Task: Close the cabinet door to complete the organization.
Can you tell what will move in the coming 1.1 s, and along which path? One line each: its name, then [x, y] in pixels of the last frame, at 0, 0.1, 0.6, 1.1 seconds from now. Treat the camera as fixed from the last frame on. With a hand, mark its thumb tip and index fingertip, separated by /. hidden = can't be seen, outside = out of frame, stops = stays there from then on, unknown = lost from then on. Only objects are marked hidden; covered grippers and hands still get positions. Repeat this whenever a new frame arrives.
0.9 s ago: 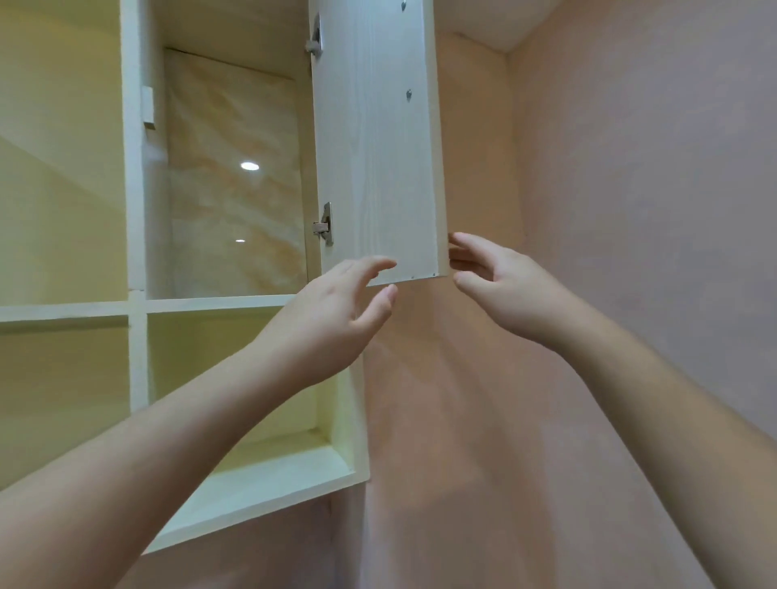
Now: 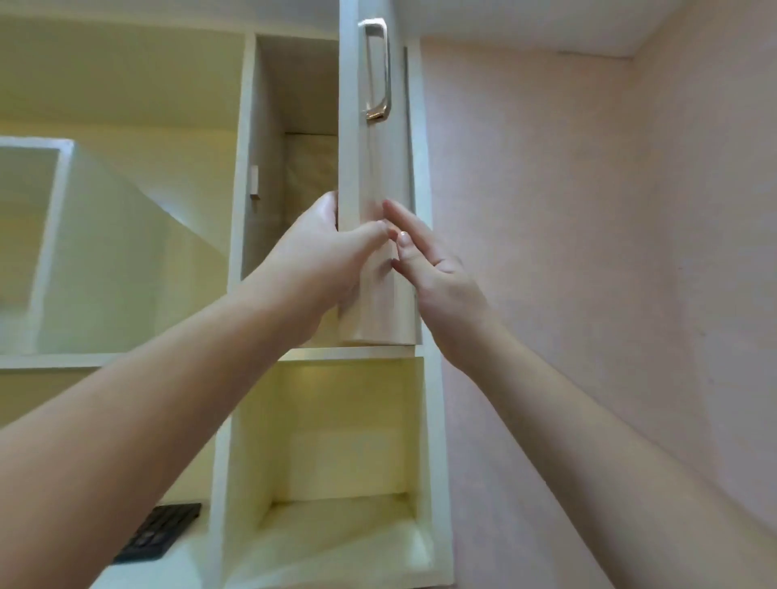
pale wooden cabinet door with metal handle: [379, 164] [360, 167] [326, 180] [324, 186]
left hand: [388, 218]/[383, 203] [354, 227]/[351, 210] [274, 248]/[201, 171] [287, 270]/[278, 204]
right hand: [398, 238]/[383, 205] [379, 249]/[365, 208] [306, 303]/[324, 240] [306, 303]/[337, 240]

